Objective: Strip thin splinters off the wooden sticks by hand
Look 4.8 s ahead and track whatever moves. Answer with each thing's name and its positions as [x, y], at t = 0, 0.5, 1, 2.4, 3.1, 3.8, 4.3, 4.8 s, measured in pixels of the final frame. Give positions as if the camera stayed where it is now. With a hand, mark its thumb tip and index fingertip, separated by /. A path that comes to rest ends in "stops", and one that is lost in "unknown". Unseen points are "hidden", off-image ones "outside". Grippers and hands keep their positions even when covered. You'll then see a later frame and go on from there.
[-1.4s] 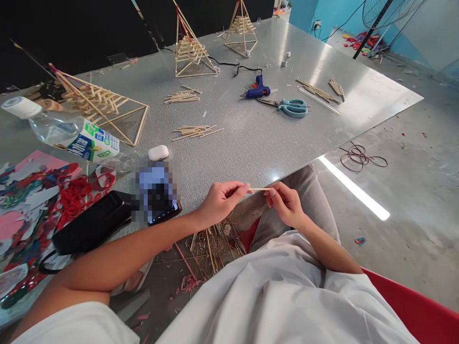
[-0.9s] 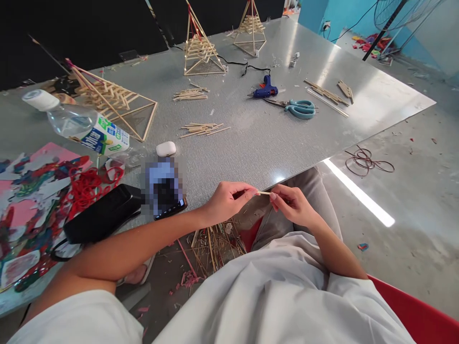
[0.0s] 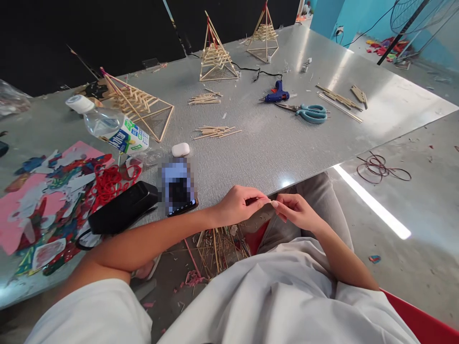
short thin wooden stick: [261, 198] [265, 201] [265, 208] [267, 204] [260, 195] stops
left hand: [267, 200]/[268, 206] [269, 200]/[268, 207] [269, 203]/[266, 209] [267, 197]/[264, 205] [264, 194]/[260, 208] [264, 194]/[251, 206] [263, 192]/[257, 206] [264, 193]/[250, 207]
right hand: [271, 205]/[280, 217] [278, 209]/[272, 221] [274, 215]/[273, 222] [270, 212]/[269, 219] [279, 197]/[273, 193] [269, 189]/[267, 194] [270, 188]/[265, 190] [270, 191]/[266, 195]

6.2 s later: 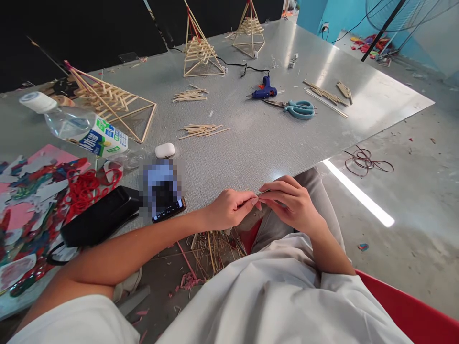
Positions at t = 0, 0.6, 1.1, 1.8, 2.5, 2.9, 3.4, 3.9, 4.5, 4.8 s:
left hand: [256, 202]/[257, 211] [256, 204]/[255, 212] [255, 195]/[257, 206] [252, 198]/[255, 208] [253, 201]/[254, 211] [253, 197]/[251, 212] [251, 192]/[244, 209] [254, 201]/[256, 210] [254, 201]/[256, 210] [255, 199]/[259, 208]
right hand: [266, 198]/[257, 201] [265, 202]/[261, 206] [273, 205]/[269, 208] [268, 200]/[258, 195] [266, 201]/[259, 202] [264, 199]/[259, 201] [239, 235]/[243, 238] [268, 203]/[261, 197] [267, 204]/[257, 201] [272, 199]/[263, 198]

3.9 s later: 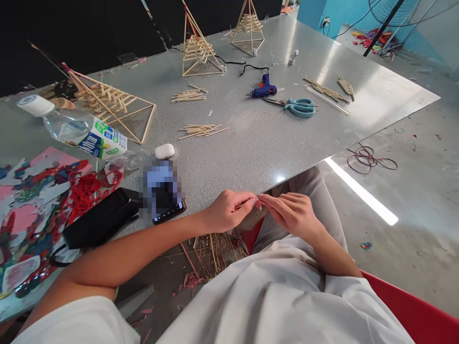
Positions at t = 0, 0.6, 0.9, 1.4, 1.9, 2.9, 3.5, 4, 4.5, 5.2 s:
right hand: [268, 203]/[261, 198] [268, 204]/[257, 201] [273, 199]/[264, 198] [263, 201]/[267, 198] [265, 202]/[259, 205] [275, 194]/[264, 191] [271, 194]/[265, 193] [274, 195]/[264, 192] [276, 189]/[269, 189] [268, 193]/[266, 196]

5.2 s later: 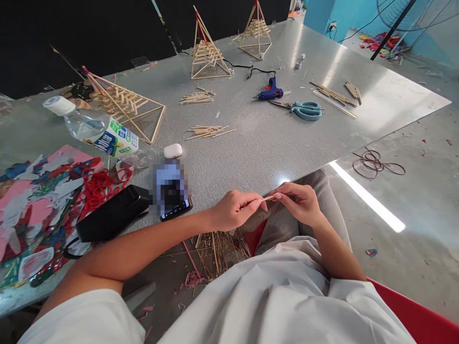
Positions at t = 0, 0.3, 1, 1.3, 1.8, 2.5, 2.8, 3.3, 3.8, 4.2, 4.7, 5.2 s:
left hand: [260, 202]/[265, 212] [260, 204]/[264, 213] [264, 203]/[266, 210] [263, 203]/[264, 212] [261, 204]/[258, 216] [260, 202]/[249, 215] [258, 201]/[252, 215] [258, 205]/[253, 218] [257, 203]/[254, 216] [263, 207]/[248, 217] [260, 205]/[253, 217] [258, 206]/[255, 217]
right hand: [274, 195]/[271, 197] [274, 196]/[275, 197] [267, 203]/[268, 204] [274, 198]/[277, 202] [282, 192]/[288, 198] [276, 196]/[274, 203] [277, 194]/[274, 202] [276, 193]/[275, 203] [279, 188]/[279, 200] [275, 198]/[275, 205] [275, 194]/[276, 205] [280, 192]/[277, 201]

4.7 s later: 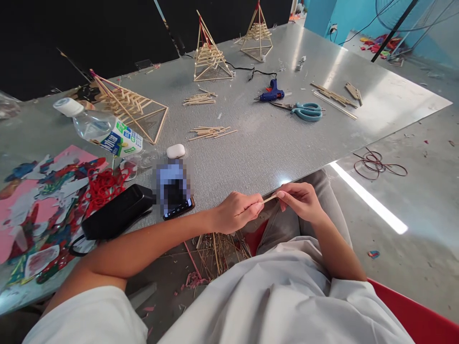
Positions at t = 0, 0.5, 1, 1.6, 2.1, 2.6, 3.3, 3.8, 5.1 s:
short thin wooden stick: [266, 200] [267, 199] [268, 201] [268, 203] [265, 194] [264, 190] [264, 187] [264, 185] [266, 190]
left hand: [261, 205]/[254, 216] [259, 205]/[256, 216] [260, 205]/[255, 216] [261, 206]/[251, 216] [267, 205]/[268, 208] [264, 193]/[266, 197] [264, 194]/[271, 193] [265, 188]/[264, 192] [267, 203]/[263, 209]
right hand: [277, 193]/[277, 204] [281, 191]/[279, 201] [281, 195]/[277, 202] [279, 197]/[275, 202] [281, 190]/[275, 193] [278, 193]/[276, 200] [279, 191]/[277, 198] [277, 194]/[275, 195] [281, 193]/[281, 201]

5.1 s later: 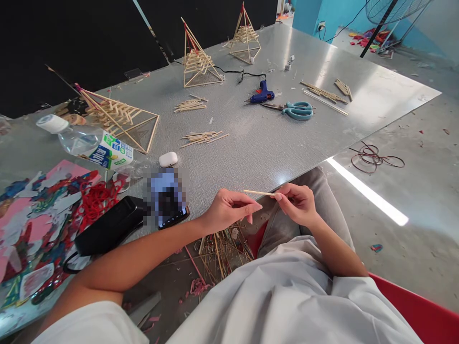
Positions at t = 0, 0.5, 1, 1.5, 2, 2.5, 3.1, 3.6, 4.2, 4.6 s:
short thin wooden stick: [260, 193] [260, 190] [260, 190] [259, 191] [257, 196] [261, 198] [256, 205] [261, 206] [254, 214] [266, 205]
left hand: [261, 206]/[258, 213] [257, 198]/[258, 194] [255, 195]/[257, 195] [256, 196]/[259, 195] [260, 204]/[262, 205] [261, 201]/[260, 201] [262, 211]/[267, 200] [262, 209]/[264, 210] [265, 217]/[260, 228] [260, 209]/[266, 215]
right hand: [274, 195]/[275, 204] [275, 194]/[273, 195] [277, 195]/[273, 195] [277, 196]/[275, 196] [273, 199]/[272, 201] [276, 198]/[276, 201] [270, 207]/[273, 211] [274, 205]/[278, 210] [266, 213]/[268, 215] [280, 202]/[279, 204]

